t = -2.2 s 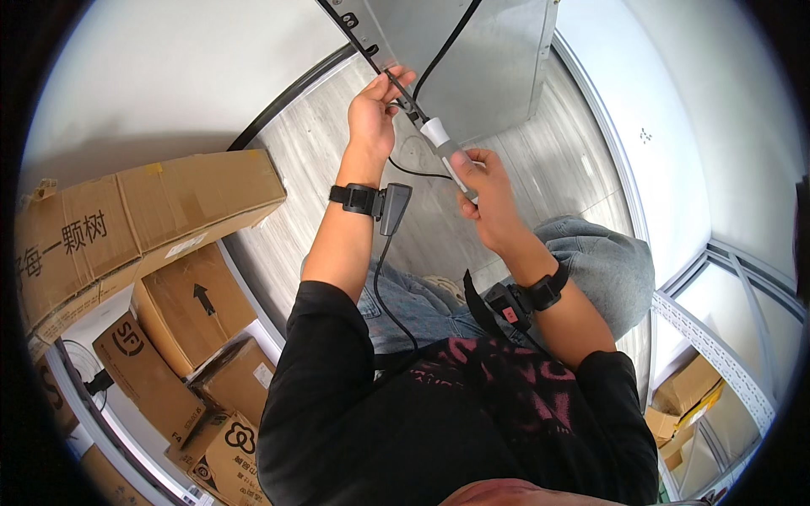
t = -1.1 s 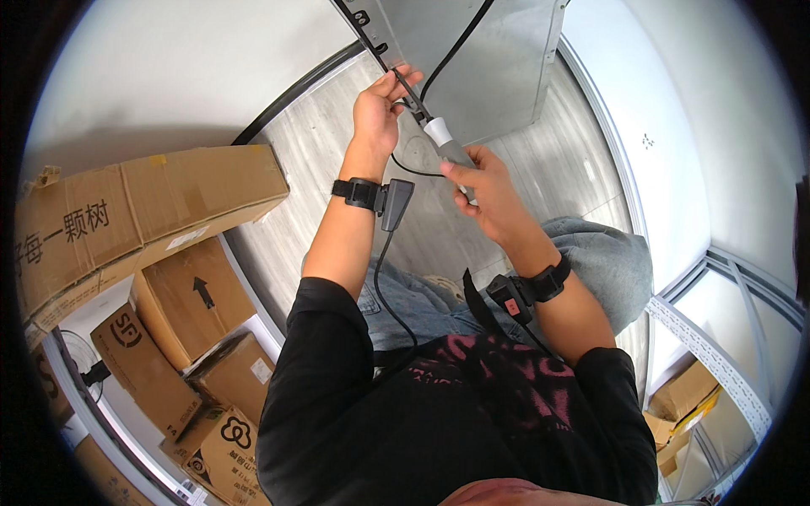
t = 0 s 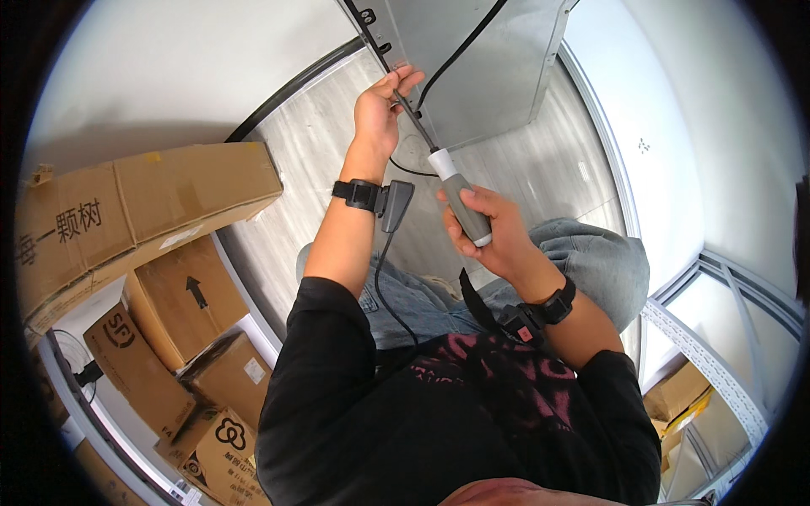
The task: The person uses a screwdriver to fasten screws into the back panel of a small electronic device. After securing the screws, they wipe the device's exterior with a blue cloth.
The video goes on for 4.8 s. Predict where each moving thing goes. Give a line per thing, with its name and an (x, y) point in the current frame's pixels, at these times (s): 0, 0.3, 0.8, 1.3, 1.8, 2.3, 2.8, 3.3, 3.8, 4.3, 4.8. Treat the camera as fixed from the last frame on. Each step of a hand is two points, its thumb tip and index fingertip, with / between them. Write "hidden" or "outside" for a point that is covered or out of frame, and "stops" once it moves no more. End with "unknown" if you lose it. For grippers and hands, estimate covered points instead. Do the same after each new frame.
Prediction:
gray and white screwdriver: (442, 163) (459, 155) (648, 150) (706, 133) (660, 185) (649, 187) (634, 179) (599, 143) (600, 134) (606, 102) (607, 111)
small metal screw: hidden hidden hidden hidden hidden (635, 146) (624, 122) (566, 98) (558, 99) (560, 57) (546, 81)
left hand: (391, 75)/(409, 67) (394, 79)/(411, 70) (402, 101)/(411, 93) (559, 119)/(558, 120) (625, 142)/(628, 136) (629, 145)/(633, 145) (623, 121)/(624, 124) (560, 93)/(568, 98) (554, 94)/(558, 97) (556, 52)/(563, 57) (541, 76)/(551, 83)
right hand: (466, 191)/(445, 196) (482, 193)/(466, 186) (669, 212)/(643, 157) (709, 160)/(694, 139) (658, 197)/(653, 188) (647, 200)/(644, 189) (636, 197)/(635, 183) (609, 164)/(606, 144) (613, 154)/(612, 132) (622, 129)/(619, 110) (628, 134)/(624, 123)

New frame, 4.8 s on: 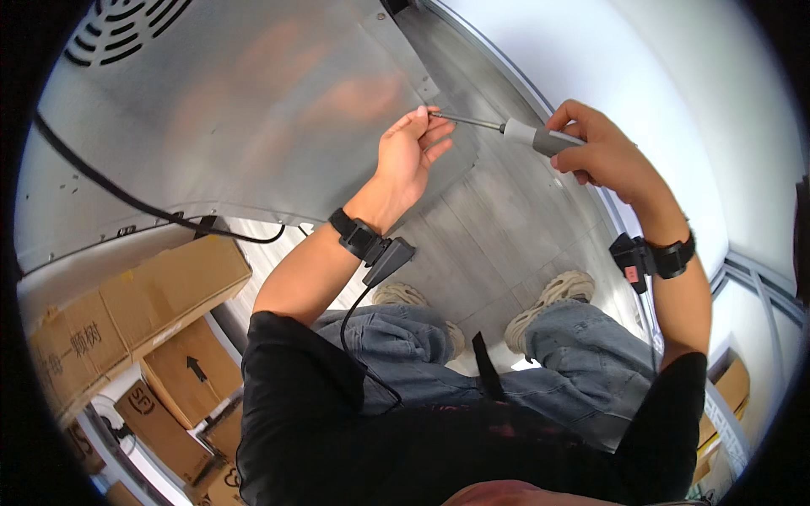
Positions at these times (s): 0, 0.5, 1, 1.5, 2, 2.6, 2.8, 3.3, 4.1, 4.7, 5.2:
gray and white screwdriver: (518, 132) (463, 163) (443, 147) (444, 140) (451, 135) (464, 125) (467, 123) (471, 114) (466, 116) (463, 116) (457, 122)
small metal screw: (429, 113) (412, 99) (403, 74) (403, 64) stops
left hand: (420, 109)/(439, 112) (404, 96)/(419, 99) (395, 74)/(410, 75) (399, 69)/(411, 71) stops
right hand: (558, 160)/(555, 140) (477, 199)/(482, 179) (450, 188)/(458, 165) (447, 182)/(461, 157) (457, 176)/(470, 151) (483, 160)/(503, 143) (495, 151)/(512, 143) (509, 148)/(520, 142) (500, 153)/(516, 145) (492, 159)/(513, 146) (481, 154)/(494, 154)

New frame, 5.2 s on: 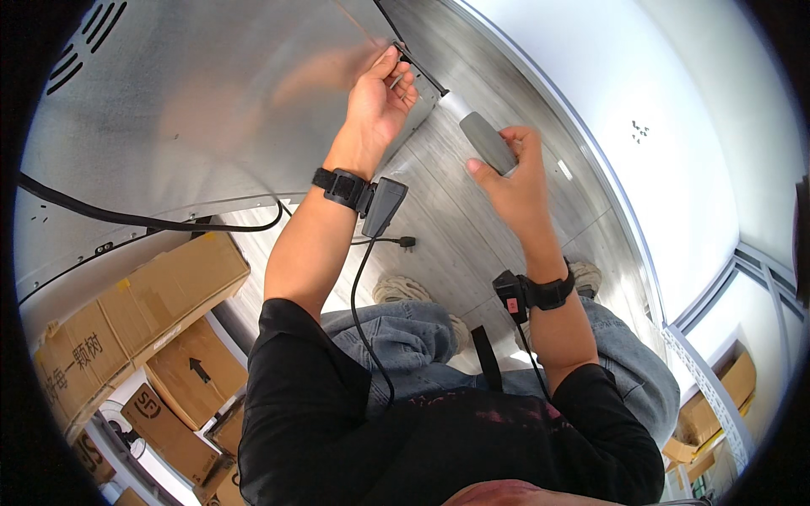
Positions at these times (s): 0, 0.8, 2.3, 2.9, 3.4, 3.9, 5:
gray and white screwdriver: (454, 105) (487, 99) (625, 201) (520, 144) (489, 142) (486, 146) (464, 141)
small metal screw: hidden hidden (622, 119) (469, 64) (425, 80) (421, 85) (418, 87)
left hand: (390, 51)/(399, 52) (387, 55)/(398, 52) (618, 126)/(617, 124) (459, 60)/(469, 61) (409, 70)/(421, 72) (408, 78)/(421, 80) (414, 86)/(421, 87)
right hand: (483, 140)/(497, 139) (532, 131)/(509, 159) (617, 222)/(615, 213) (529, 171)/(531, 162) (504, 168)/(507, 154) (502, 171)/(504, 158) (476, 167)/(484, 157)

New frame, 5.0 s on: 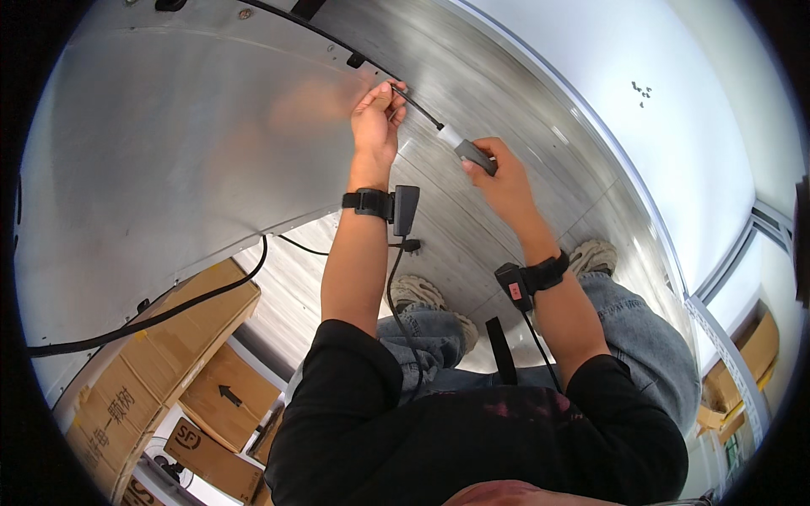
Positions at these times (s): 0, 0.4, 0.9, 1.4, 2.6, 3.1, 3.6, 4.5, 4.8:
gray and white screwdriver: (449, 135) (436, 127) (436, 120) (435, 116) (433, 118) (434, 115) (436, 114) (424, 123) (425, 120)
small metal screw: (390, 83) (377, 72) stops
left hand: (385, 84)/(393, 83) (374, 74)/(383, 71) stops
right hand: (467, 163)/(475, 149) (452, 156)/(460, 144) (456, 149)/(467, 133) (468, 143)/(482, 131) (465, 148)/(482, 134) (463, 150)/(482, 134) (464, 147)/(480, 139) (455, 147)/(454, 157) (457, 137)/(450, 154)

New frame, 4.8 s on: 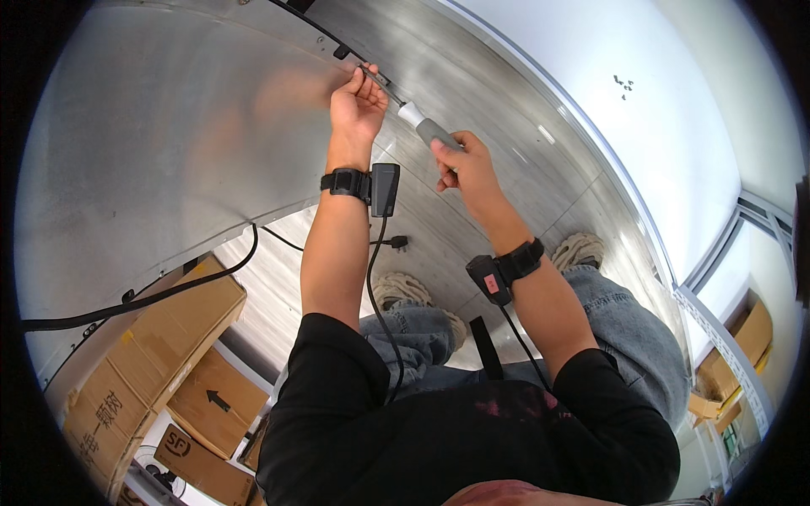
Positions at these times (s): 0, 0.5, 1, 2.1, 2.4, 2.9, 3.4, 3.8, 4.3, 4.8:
gray and white screwdriver: (411, 114) (424, 117) (578, 125) (545, 141) (471, 146) (434, 151) (440, 151) (446, 152) (438, 135) (429, 127)
small metal screw: hidden hidden hidden (506, 76) (401, 88) (361, 109) (371, 109) (391, 114) (391, 93) (382, 83)
left hand: (358, 71)/(365, 66) (356, 72)/(363, 66) (531, 72)/(531, 67) (502, 73)/(509, 72) (394, 88)/(402, 86) (348, 106)/(355, 104) (363, 106)/(370, 105) (383, 108)/(390, 111) (385, 91)/(392, 93) (380, 88)/(385, 87)
right hand: (443, 129)/(436, 147) (465, 134)/(445, 161) (591, 168)/(573, 157) (548, 177)/(551, 163) (488, 178)/(489, 163) (459, 178)/(460, 161) (465, 179)/(469, 159) (467, 179)/(473, 163) (453, 155)/(461, 147) (445, 148)/(454, 141)

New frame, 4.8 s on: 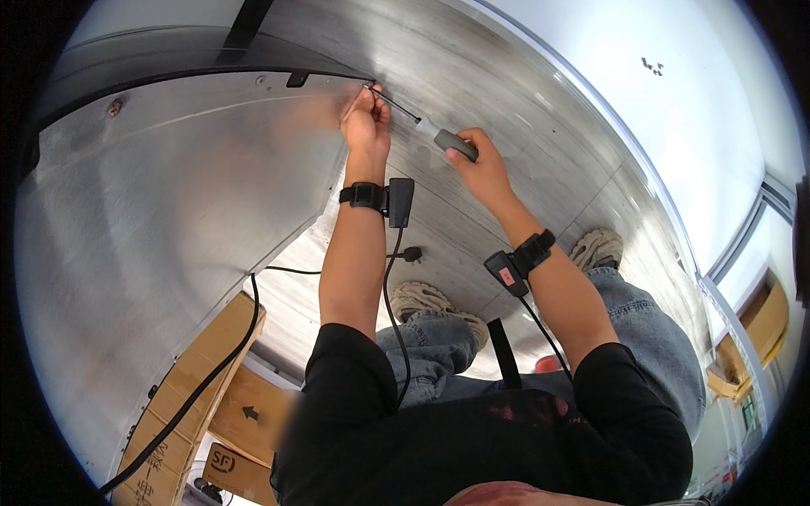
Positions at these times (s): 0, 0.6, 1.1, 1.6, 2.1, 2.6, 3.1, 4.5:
gray and white screwdriver: (427, 128) (427, 122) (430, 119) (425, 122) (425, 123) (428, 118) (419, 121) (643, 137)
left hand: (365, 89)/(371, 86) (361, 90)/(369, 86) (365, 89)/(368, 88) (360, 90)/(369, 88) (361, 90)/(369, 87) (361, 90)/(371, 88) (359, 90)/(370, 88) (617, 59)/(617, 43)
right hand: (448, 151)/(458, 140) (450, 139)/(458, 131) (462, 132)/(467, 131) (461, 131)/(460, 141) (456, 136)/(460, 143) (450, 140)/(462, 139) (458, 129)/(458, 162) (640, 178)/(639, 156)

